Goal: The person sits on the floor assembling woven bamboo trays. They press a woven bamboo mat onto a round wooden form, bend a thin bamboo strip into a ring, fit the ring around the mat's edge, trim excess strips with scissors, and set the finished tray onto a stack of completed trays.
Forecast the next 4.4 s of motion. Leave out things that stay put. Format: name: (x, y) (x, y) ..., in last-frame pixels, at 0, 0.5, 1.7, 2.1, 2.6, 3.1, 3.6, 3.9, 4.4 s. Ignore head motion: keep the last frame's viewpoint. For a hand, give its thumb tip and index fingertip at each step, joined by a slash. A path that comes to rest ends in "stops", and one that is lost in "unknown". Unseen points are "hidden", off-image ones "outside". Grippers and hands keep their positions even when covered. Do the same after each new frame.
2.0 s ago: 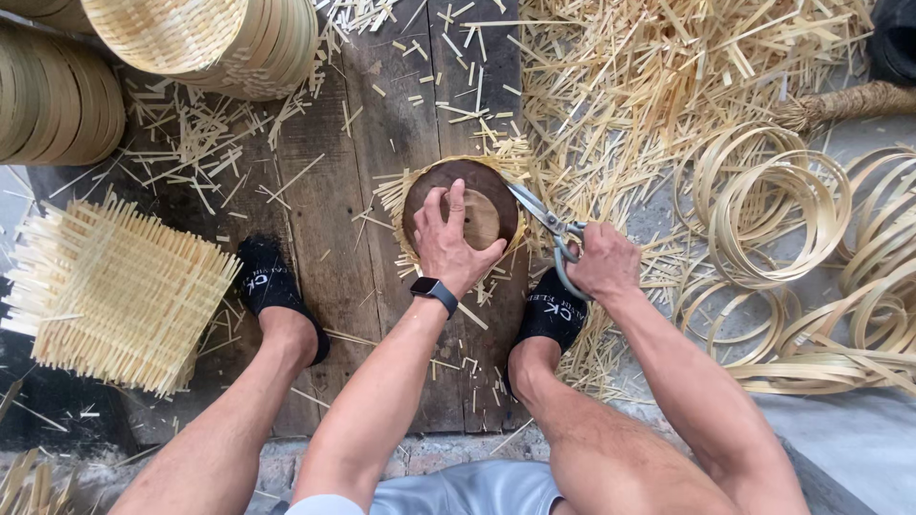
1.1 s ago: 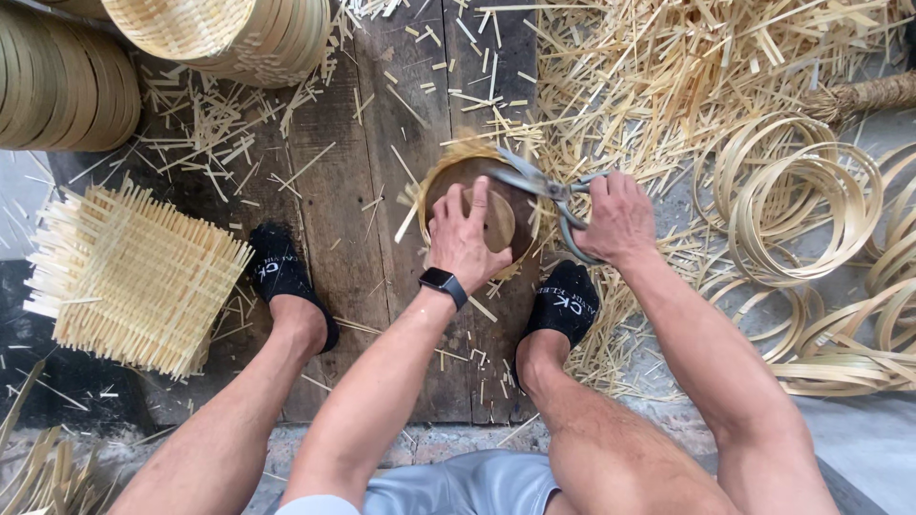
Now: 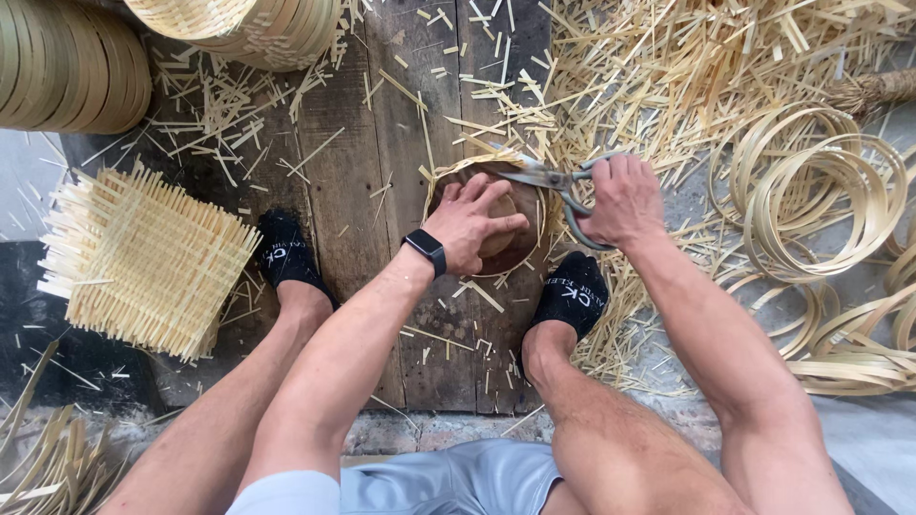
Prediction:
large metal scissors: (561, 183) (569, 184) (576, 187) (597, 169) (650, 160) stops
round dark wooden form: (487, 217) (485, 211) (476, 211) (481, 215) (493, 234) (489, 229) (487, 226) (482, 226) (513, 217)
round woven bamboo tray: (487, 215) (485, 211) (476, 210) (482, 215) (499, 234) (496, 232) (495, 233) (488, 232) (508, 216)
left hand: (467, 258)/(524, 218) (495, 253)/(512, 187) (502, 261)/(505, 184) (500, 263)/(512, 195) (499, 167)/(489, 167) (447, 192)/(432, 186) (437, 218)/(432, 215) (454, 255)/(457, 253) (484, 252)/(475, 206)
right hand: (589, 205)/(613, 184) (603, 198)/(618, 186) (585, 199)/(614, 190) (610, 191)/(631, 194) (543, 204)/(545, 205) (536, 231)/(547, 231) (541, 224)/(545, 229) (524, 251)/(527, 257) (507, 239)/(536, 198)

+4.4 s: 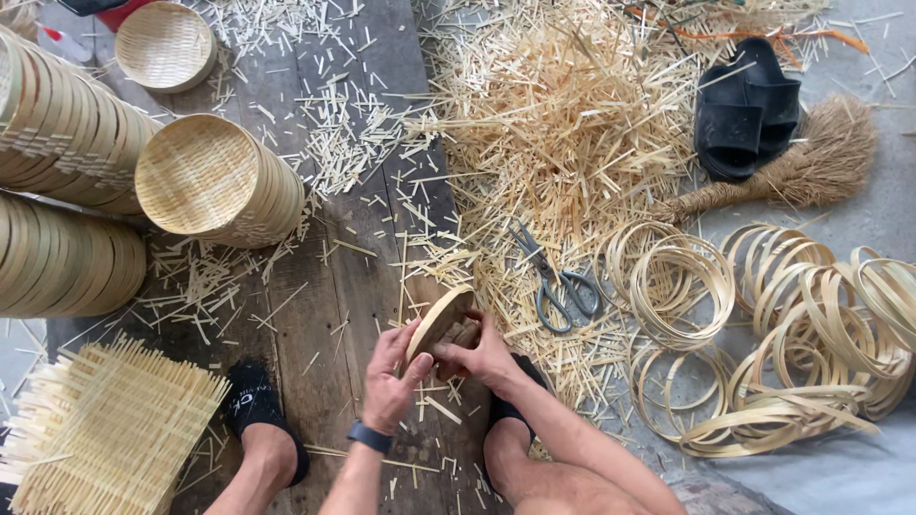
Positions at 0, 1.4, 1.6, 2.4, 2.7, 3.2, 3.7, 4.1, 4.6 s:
round dark wooden form: (449, 332) (451, 322) (460, 331) (421, 309) (421, 309) hidden hidden hidden hidden
round woven bamboo tray: (437, 325) (184, 171) (182, 165) (189, 180) stops
woven bamboo mat: (117, 432) (117, 432) (117, 432) (104, 399) (203, 334) (412, 311) (408, 326) stops
thin bamboo ring: hidden hidden hidden hidden hidden (672, 284) (672, 284) (677, 292) (706, 275)
left hand: (425, 360)/(414, 325) (221, 210)/(232, 197) (213, 205)/(230, 199) (177, 411)/(170, 385) (240, 332)/(250, 352) (374, 332)/(345, 325) (369, 339)/(349, 327) (315, 338)/(285, 333) (281, 318)/(253, 308)
right hand: (445, 349)/(467, 315) (505, 312)/(486, 324) (510, 314)/(493, 340) (465, 347)/(459, 358) (487, 310)/(472, 322) (467, 317)/(473, 314) (477, 316)/(492, 300) (639, 319)/(645, 321) (712, 304)/(705, 308)

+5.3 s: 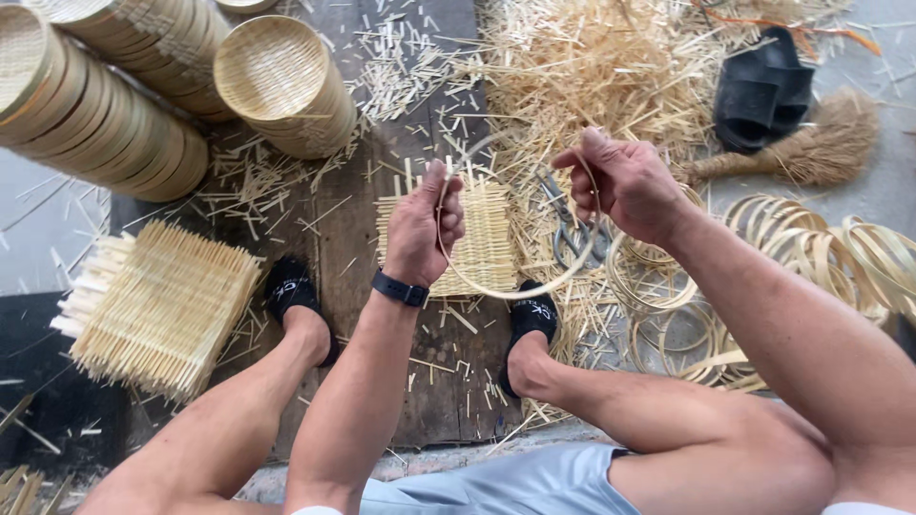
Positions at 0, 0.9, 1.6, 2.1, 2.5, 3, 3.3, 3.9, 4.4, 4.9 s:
thin bamboo ring: (518, 215) (469, 244) (442, 214) (435, 232) (447, 244) (444, 248) (446, 247) (446, 252) (455, 249) (459, 255)
left hand: (430, 165)/(454, 191) (402, 188)/(413, 211) (377, 185)/(381, 207) (388, 215)/(385, 216) (402, 241)/(398, 238) (403, 239)/(395, 232) (406, 241)/(396, 236) (408, 247)/(399, 245) (448, 213)/(450, 206) (446, 220)/(446, 213)
right hand: (589, 136)/(564, 172) (528, 178)/(506, 208) (528, 196)/(522, 234) (500, 225)/(502, 218) (494, 237)/(498, 233) (490, 237)/(492, 231) (486, 237)/(492, 231) (484, 242)/(489, 235) (424, 310)/(426, 251) (431, 302)/(425, 266)

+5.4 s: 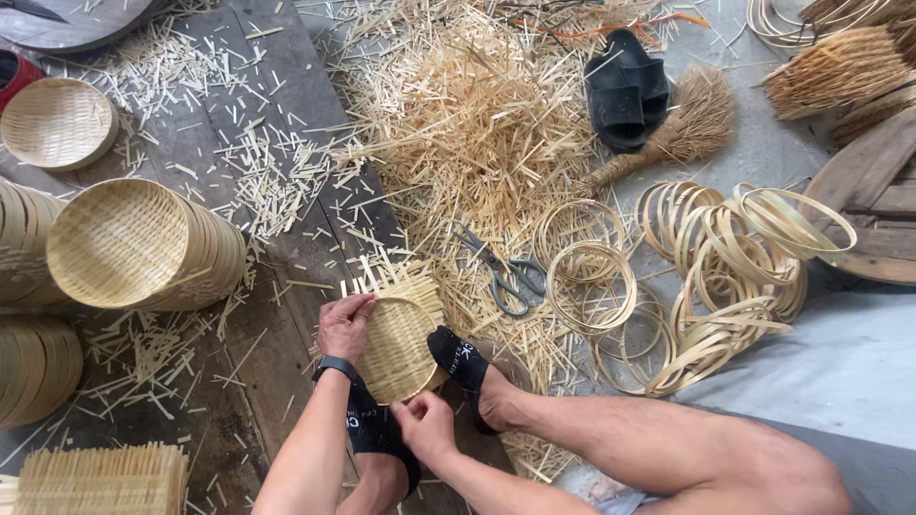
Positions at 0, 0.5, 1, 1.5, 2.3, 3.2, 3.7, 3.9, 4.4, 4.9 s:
large metal scissors: (501, 270) (501, 270) (501, 270) (501, 270) (501, 270) (492, 309) (451, 298) (446, 298) (443, 298) (450, 296)
left hand: (375, 301)/(370, 293) (371, 299)/(370, 292) (369, 301)/(373, 297) (368, 295)/(369, 294) (402, 375)/(403, 359) (415, 374)/(410, 311) (419, 350)/(379, 309) (416, 363)/(390, 309) (427, 355)/(368, 316) (421, 353)/(382, 308)
right hand: (391, 401)/(408, 408) (402, 385)/(406, 392) (381, 406)/(372, 361) (378, 289)/(392, 308) (523, 284)/(537, 289) (491, 327)/(509, 309) (470, 296)/(479, 289) stops

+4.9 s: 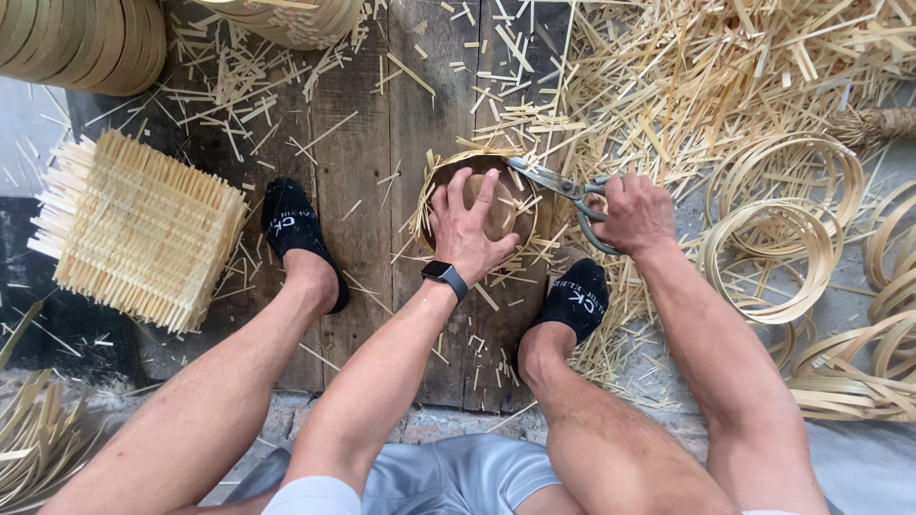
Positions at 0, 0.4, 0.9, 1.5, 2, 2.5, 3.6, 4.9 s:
large metal scissors: (575, 192) (570, 191) (568, 187) (575, 198) (564, 193) (568, 197) (578, 191) (665, 158)
round dark wooden form: (481, 210) (476, 213) (475, 215) (481, 211) (489, 216) (490, 219) (484, 226) (499, 235)
woven bamboo mat: (481, 210) (476, 213) (475, 215) (481, 211) (489, 216) (490, 219) (484, 226) (499, 235)
thin bamboo ring: (481, 210) (476, 213) (475, 215) (481, 211) (489, 216) (490, 219) (484, 226) (499, 235)
left hand: (511, 242)/(496, 170) (492, 260)/(520, 196) (511, 251)/(504, 181) (511, 244)/(485, 172) (486, 271)/(524, 208) (500, 263)/(516, 200) (476, 269)/(516, 212) (450, 209)/(443, 214)
right hand: (597, 202)/(616, 193) (593, 205)/(614, 195) (581, 206)/(611, 193) (586, 208)/(613, 198) (590, 208)/(614, 197) (606, 200)/(619, 202) (599, 212)/(619, 197) (546, 250)/(548, 244)

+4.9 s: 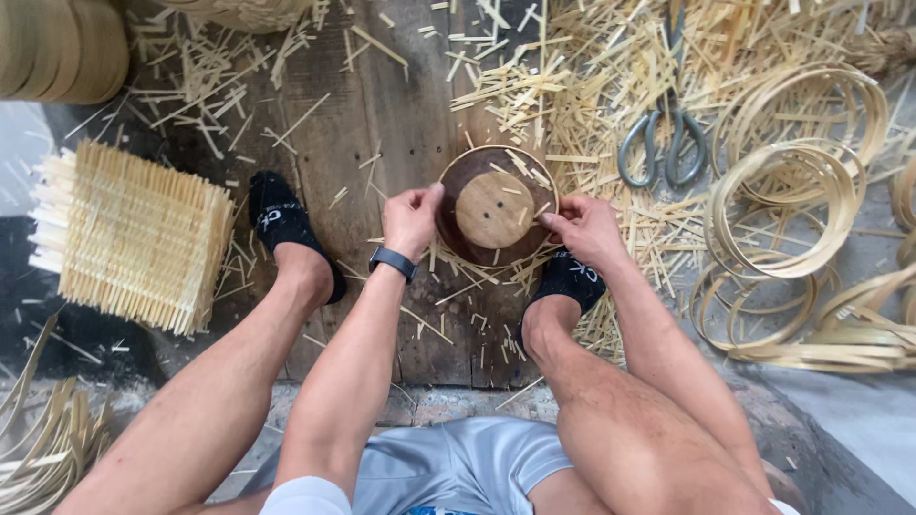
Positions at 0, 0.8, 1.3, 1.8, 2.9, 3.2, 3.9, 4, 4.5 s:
round dark wooden form: (495, 206) (503, 196) (528, 215) (537, 223) (320, 175) (276, 197) (240, 262) (240, 262) hidden
woven bamboo mat: (495, 206) (499, 184) (516, 176) (447, 164) outside hidden hidden hidden hidden
thin bamboo ring: (495, 206) (499, 184) (516, 176) (447, 164) outside hidden hidden hidden hidden
woven bamboo mat: (140, 237) (140, 237) (140, 237) (140, 237) (140, 237) (140, 237) (235, 134) (391, 144) (476, 164)
left hand: (441, 183)/(436, 188) (469, 225)/(471, 229) (508, 204)/(496, 163) (486, 213)/(472, 178) outside (214, 161)/(89, 88) (261, 172)/(270, 167) (409, 208)/(420, 190) (419, 174)/(413, 162)
right hand: (546, 216)/(548, 210) (539, 216)/(537, 221) (507, 214)/(542, 170) (627, 224)/(598, 213) (549, 193)/(526, 211) (531, 197)/(524, 207) (549, 175)/(530, 195) (568, 162)/(534, 169) (529, 182)/(537, 163)

